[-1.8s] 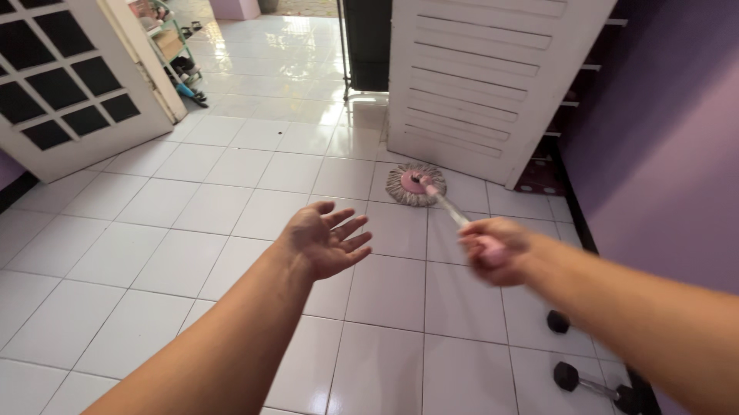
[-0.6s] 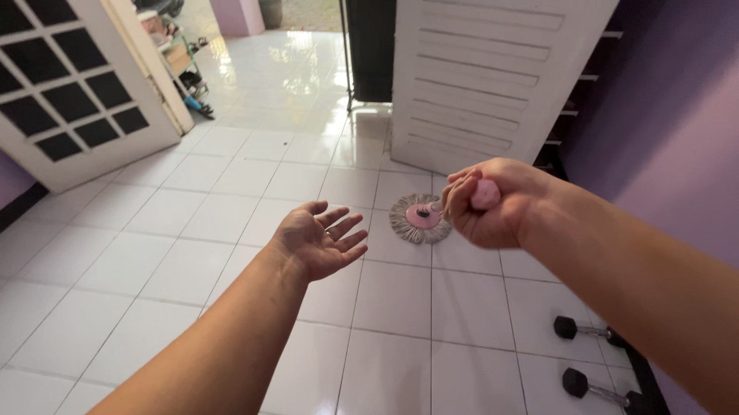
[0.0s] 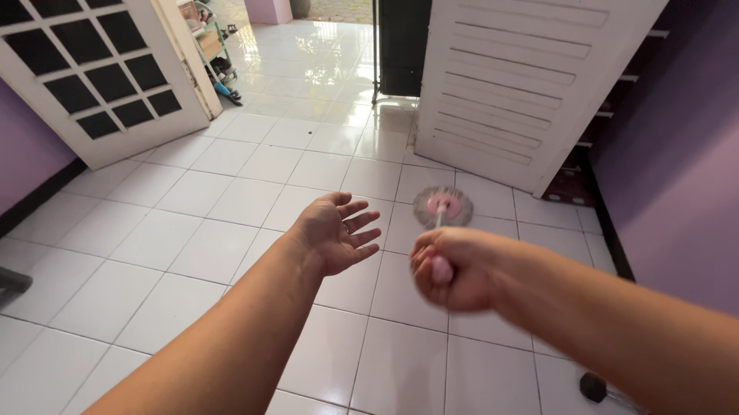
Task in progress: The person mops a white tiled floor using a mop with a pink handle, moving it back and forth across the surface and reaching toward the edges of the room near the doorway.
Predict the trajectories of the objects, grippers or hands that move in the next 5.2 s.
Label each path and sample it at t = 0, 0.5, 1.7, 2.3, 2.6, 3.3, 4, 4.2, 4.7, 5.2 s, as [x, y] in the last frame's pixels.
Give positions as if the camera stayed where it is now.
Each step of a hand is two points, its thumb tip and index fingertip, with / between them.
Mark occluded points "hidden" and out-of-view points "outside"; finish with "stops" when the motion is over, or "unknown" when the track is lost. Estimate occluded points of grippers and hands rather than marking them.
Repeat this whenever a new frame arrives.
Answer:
spin mop with pink handle: [440, 219] [414, 225] outside outside outside outside outside [454, 341] [405, 336] [452, 311]
left hand: [345, 198]/[368, 204] [318, 226]/[344, 232] [285, 364]/[326, 370] outside outside outside [283, 405]/[327, 405] [295, 356]/[334, 360] [359, 275]/[387, 286] [338, 292]/[369, 300]
right hand: [411, 245]/[424, 247] [427, 254]/[439, 253] outside outside outside outside outside [492, 384]/[490, 399] [371, 399]/outside [468, 355]/[473, 367]

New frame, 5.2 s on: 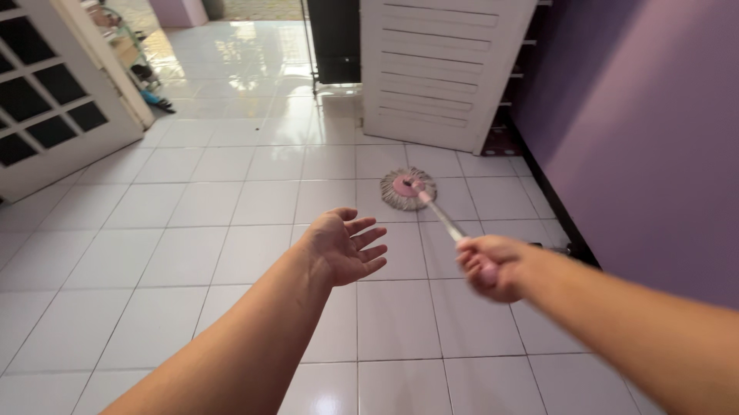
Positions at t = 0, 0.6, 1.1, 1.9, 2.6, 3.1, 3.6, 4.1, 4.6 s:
spin mop with pink handle: [441, 216] [466, 350] [474, 275] [485, 269] [456, 256] outside outside [610, 378] [637, 285]
left hand: [352, 215]/[375, 222] [368, 265]/[393, 267] [351, 283]/[376, 282] [370, 283]/[395, 280] [342, 265]/[368, 263] [471, 351]/[490, 387] outside outside/[626, 414] [618, 280]/[588, 291]
right hand: [459, 246]/[465, 250] [459, 395]/[475, 414] [510, 304]/[514, 323] [514, 282]/[532, 292] [481, 299]/[486, 310] outside outside outside [633, 316]/[678, 327]

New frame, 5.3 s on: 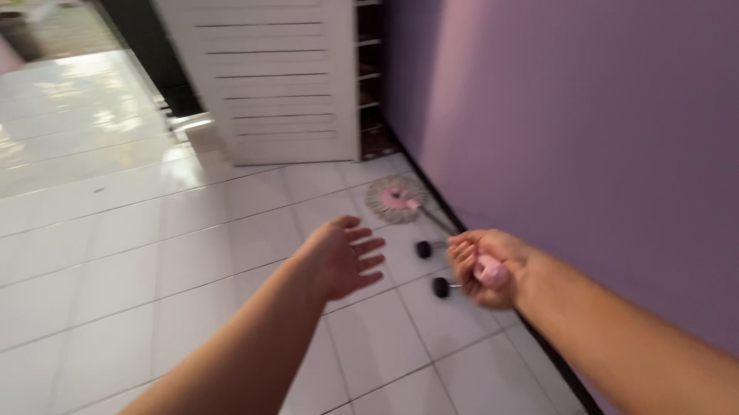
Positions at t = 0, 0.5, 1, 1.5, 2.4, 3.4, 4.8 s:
spin mop with pink handle: [433, 218] [471, 215] [533, 285] [539, 277] [391, 287] outside outside
left hand: [357, 221]/[372, 230] [388, 201]/[399, 211] [425, 251]/[435, 256] [444, 280]/[452, 278] [280, 267]/[305, 270] outside outside
right hand: [446, 237]/[468, 242] [490, 229]/[510, 234] [572, 316]/[588, 335] [576, 291]/[581, 309] [408, 373]/[415, 368] outside unknown

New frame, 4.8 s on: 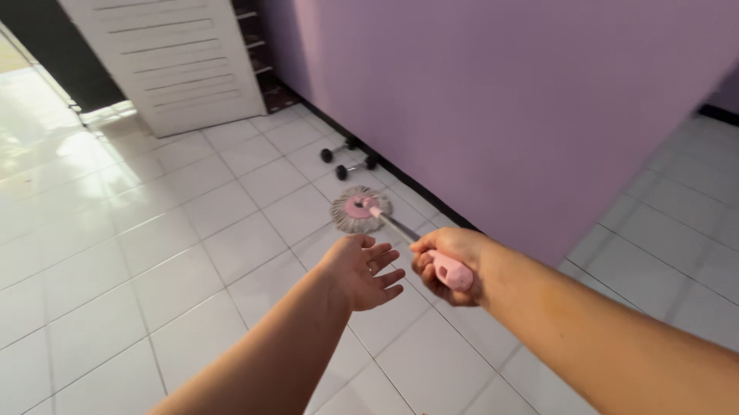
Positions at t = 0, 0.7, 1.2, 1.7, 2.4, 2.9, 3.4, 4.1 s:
spin mop with pink handle: [397, 226] [397, 182] [416, 209] [437, 269] [418, 194] [423, 225] [453, 275] [465, 203]
left hand: [370, 244]/[390, 249] [326, 233]/[344, 233] [357, 232]/[375, 231] [367, 253]/[396, 250] [303, 245]/[327, 239] [303, 264]/[331, 257] [341, 274]/[369, 269] [393, 244]/[411, 237]
right hand: [414, 245]/[425, 253] [411, 202]/[419, 205] [433, 230]/[441, 238] [443, 288]/[463, 302] [441, 193]/[446, 204] [445, 232]/[458, 238] [481, 282]/[490, 303] [478, 202]/[493, 209]

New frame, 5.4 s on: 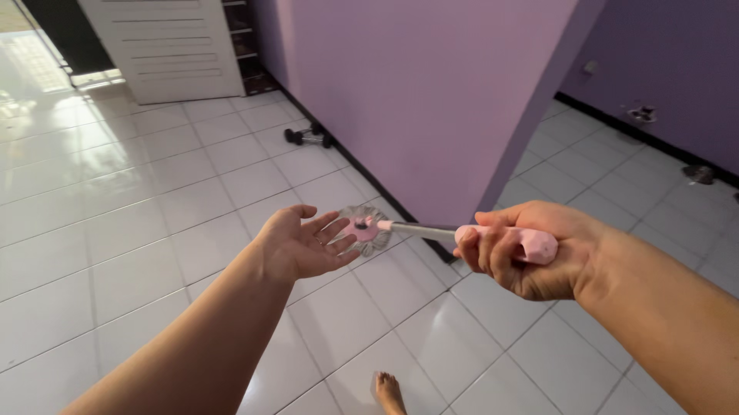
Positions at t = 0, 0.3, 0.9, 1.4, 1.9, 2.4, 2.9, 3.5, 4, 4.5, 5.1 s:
spin mop with pink handle: [418, 231] [436, 202] [418, 147] [413, 177] [460, 212] [473, 255] [409, 176] [360, 155] [323, 178] [261, 200] [332, 187]
left hand: [310, 216]/[340, 214] [334, 200]/[360, 197] [352, 191]/[364, 186] [346, 212]/[357, 204] [368, 235]/[378, 227] [374, 269]/[387, 250] [347, 232]/[358, 222] [377, 166]/[383, 176] [361, 195]/[354, 194] [330, 220]/[330, 233] [365, 219]/[361, 222]
right hand: [489, 217]/[463, 246] [497, 187]/[479, 209] [440, 137]/[443, 145] [429, 187]/[438, 198] [460, 224]/[478, 225] [462, 272]/[482, 272] [414, 182]/[428, 182] [361, 169]/[361, 187] [318, 210]/[325, 211] [264, 230]/[274, 227] [321, 227]/[325, 230]

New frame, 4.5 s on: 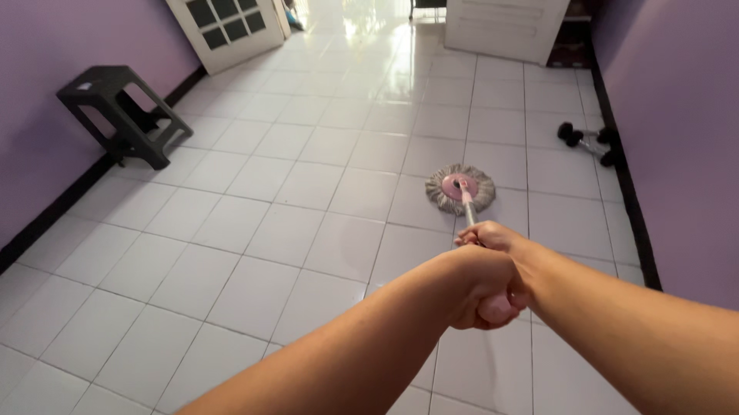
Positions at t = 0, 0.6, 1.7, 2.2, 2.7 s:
spin mop with pink handle: [469, 211] [562, 245] [479, 346] outside outside
left hand: [526, 285]/[516, 299] [571, 325]/[564, 320] outside outside outside
right hand: [457, 238]/[466, 243] [521, 273]/[522, 279] [476, 366]/[485, 370] outside outside

